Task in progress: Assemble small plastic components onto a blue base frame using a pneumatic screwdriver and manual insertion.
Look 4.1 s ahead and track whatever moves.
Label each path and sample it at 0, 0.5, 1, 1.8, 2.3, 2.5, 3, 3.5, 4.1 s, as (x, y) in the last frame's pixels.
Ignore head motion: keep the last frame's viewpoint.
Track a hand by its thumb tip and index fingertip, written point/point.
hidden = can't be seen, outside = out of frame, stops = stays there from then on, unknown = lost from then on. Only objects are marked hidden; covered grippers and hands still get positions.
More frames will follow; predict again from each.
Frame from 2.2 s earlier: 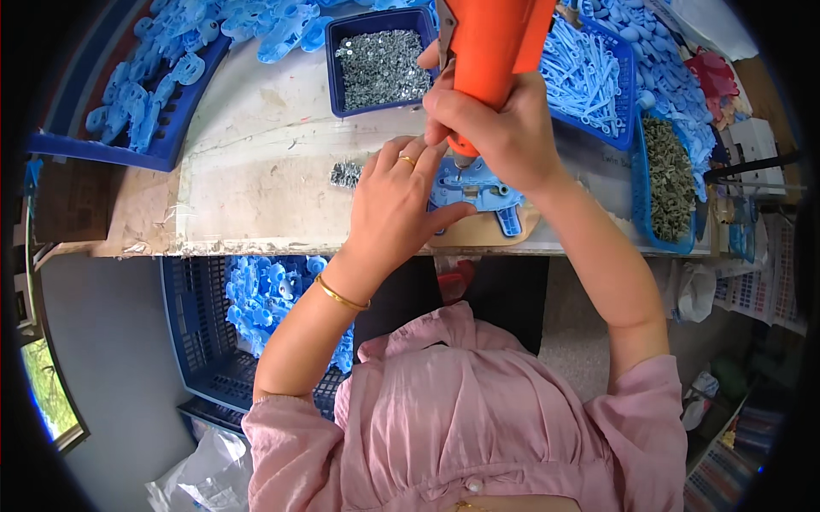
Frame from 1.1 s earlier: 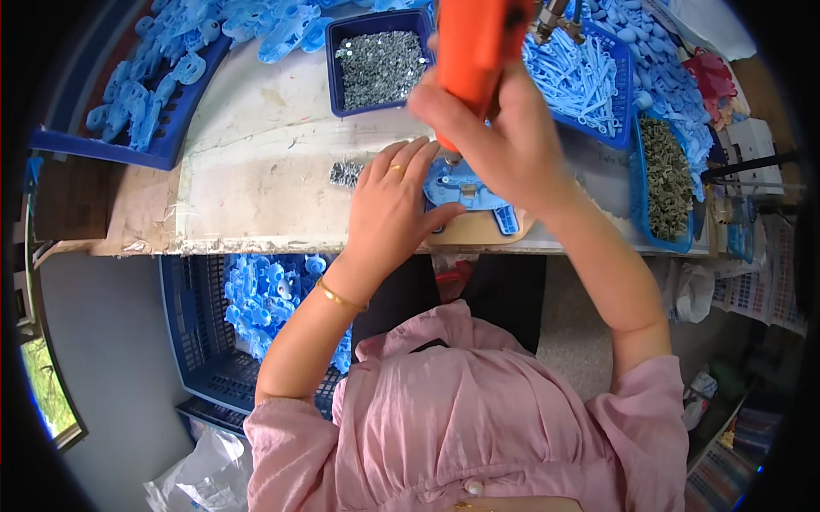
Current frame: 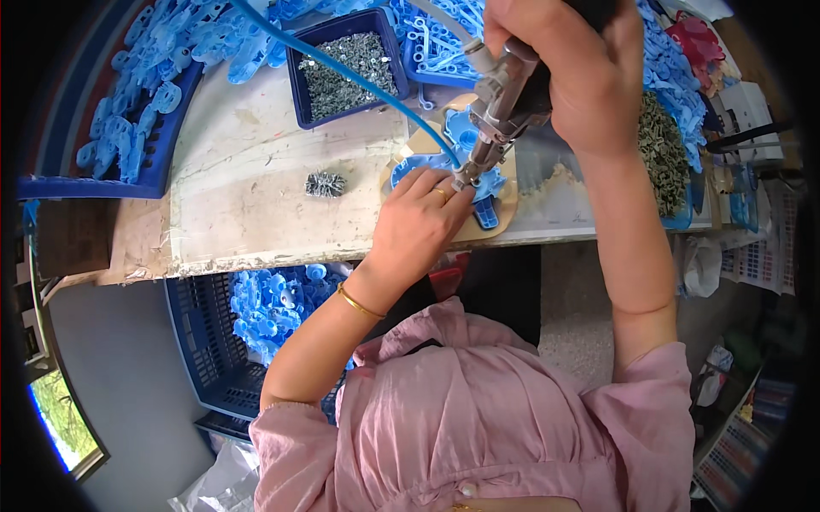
black and silver pneumatic screwdriver: (515, 83) outside outside stops
blue plastic leg piece: hidden hidden hidden (521, 174) (477, 195) (486, 207) stops
blue plastic leg piece: hidden hidden hidden hidden (638, 61) (549, 127) (414, 198) (408, 220) (408, 220)
blue animal-shaped base frame: hidden hidden hidden hidden hidden (256, 48) (252, 63) (403, 178) (451, 164)
left hand: (467, 210)/(470, 196) (455, 222)/(460, 208) (254, 348)/(236, 307) (502, 225)/(517, 187) (475, 244)/(478, 197) (369, 154)/(360, 126) (253, 100)/(251, 90) (367, 243)/(385, 212) (416, 223)/(404, 163)

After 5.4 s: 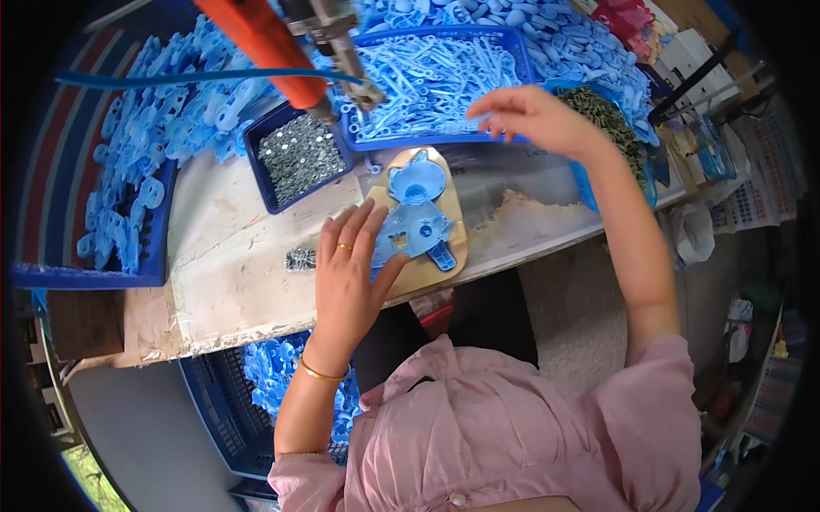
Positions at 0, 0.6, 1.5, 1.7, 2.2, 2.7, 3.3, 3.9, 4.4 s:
blue animal-shaped base frame: (413, 220) (404, 216) (404, 216) (404, 216) (404, 216) (404, 216) (399, 226) stops
blue plastic rod with ring end: hidden (473, 236) (458, 233) (440, 235) (435, 245) (438, 251) (395, 233) (399, 237) (400, 238)
small metal spring: hidden hidden (515, 171) (468, 209) (444, 229) (442, 242) (429, 211) (424, 223) hidden
left hand: (404, 258)/(388, 210) (452, 250)/(461, 232) (447, 245)/(452, 233) (435, 241)/(432, 237) (436, 247)/(422, 246) (439, 259)/(433, 252) (386, 248)/(367, 222) (387, 246)/(375, 234) (384, 242)/(376, 239)
right hand: (486, 125)/(467, 121) (588, 138)/(583, 131) (518, 176)/(515, 171) (468, 214)/(457, 209) (442, 226)/(443, 232) (446, 240)/(442, 235) (427, 219)/(423, 208) (429, 228)/(421, 216) (422, 220)/(422, 209)

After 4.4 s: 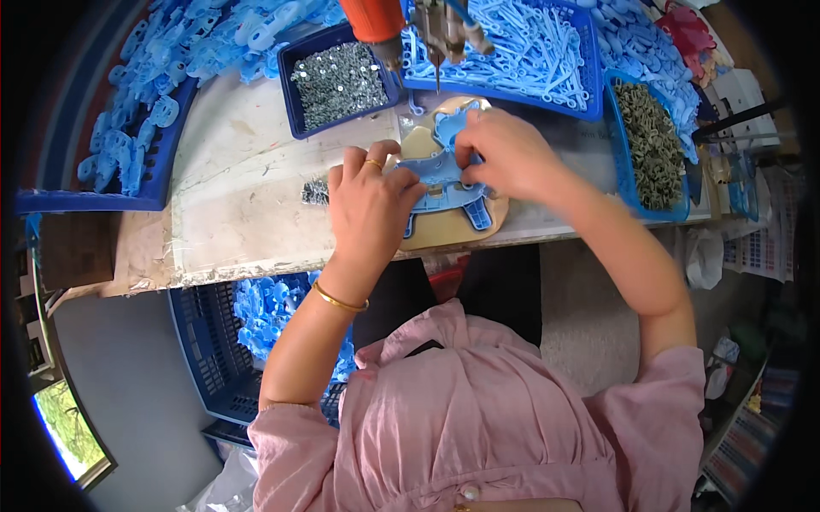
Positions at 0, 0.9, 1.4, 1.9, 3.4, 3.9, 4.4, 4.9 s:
orange electric screwdriver: (374, 20) (409, 0) (434, 10) (445, 46) (424, 71) outside stops
black and silver pneumatic screwdriver: (443, 26) (443, 26) (443, 26) (443, 26) (443, 26) (443, 26) (534, 33) (510, 93)
blue animal-shaped base frame: (442, 173) (425, 176) (425, 176) (425, 176) (411, 193) (440, 178) (447, 167) (442, 171)
small silver screw: hidden hidden (363, 80) (426, 166) hidden hidden hidden hidden
left hand: (417, 190)/(409, 185) (351, 105)/(337, 104) (368, 93)/(358, 88) (437, 182)/(415, 175) (431, 208)/(398, 153) (426, 217)/(408, 170) (462, 215)/(464, 195) (459, 214)/(460, 201)
right hand: (463, 174)/(465, 163) (289, 4)/outside (330, 15)/outside (358, 114)/(352, 74) (351, 132)/(360, 111) unknown

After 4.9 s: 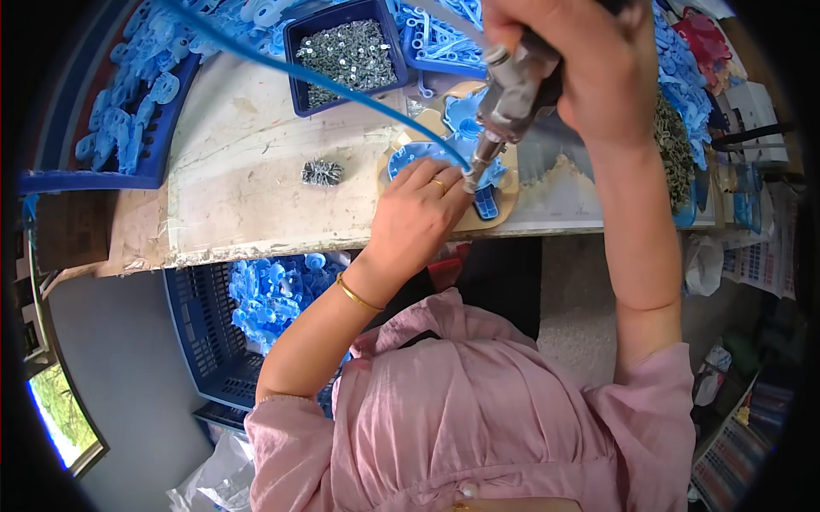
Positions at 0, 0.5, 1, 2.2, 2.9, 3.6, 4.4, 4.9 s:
black and silver pneumatic screwdriver: (519, 79) outside outside stops
blue plastic leg piece: (486, 204) (465, 222) hidden hidden hidden hidden hidden hidden
blue animal-shaped base frame: (446, 154) (483, 149) hidden hidden hidden hidden hidden hidden
blue plastic leg piece: hidden hidden hidden (423, 181) (410, 201) stops
blue plastic leg piece: hidden hidden hidden (600, 3) (482, 192) (480, 201) stops
blue animal-shaped base frame: hidden hidden hidden hidden hidden (210, 8) (442, 149) (446, 154)
left hand: (461, 200)/(462, 187) (432, 216)/(433, 198) (258, 341)/(240, 294) (426, 227)/(432, 194) (380, 196)/(383, 170) (240, 29)/(218, 19) (397, 207)/(371, 156) (410, 212)/(395, 148)

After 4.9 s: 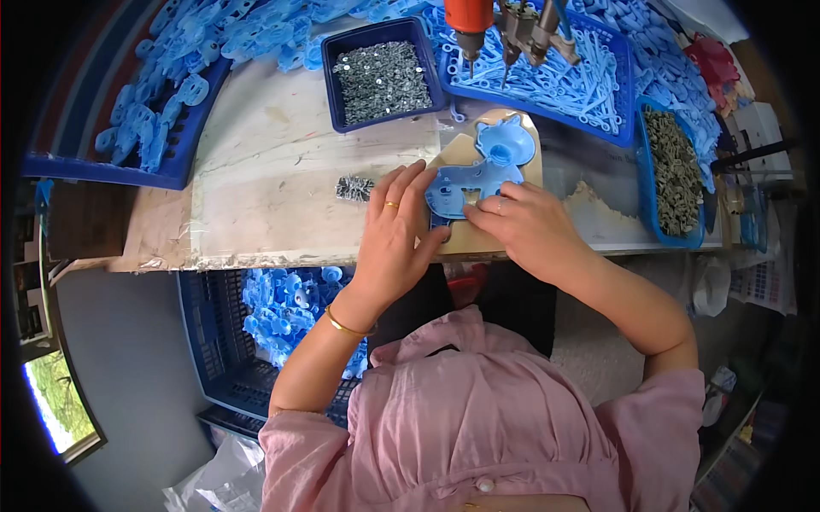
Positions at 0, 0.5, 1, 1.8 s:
blue animal-shaped base frame: (479, 177) (492, 177) (509, 172) (509, 172)
blue plastic rod with ring end: hidden hidden (531, 124) (509, 184)
left hand: (442, 230)/(433, 168) (455, 218)/(458, 173) (488, 191)/(476, 129) (508, 190)/(520, 190)
right hand: (495, 226)/(473, 210) (596, 102)/(585, 96) (546, 131)/(535, 122) (661, 164)/(663, 158)

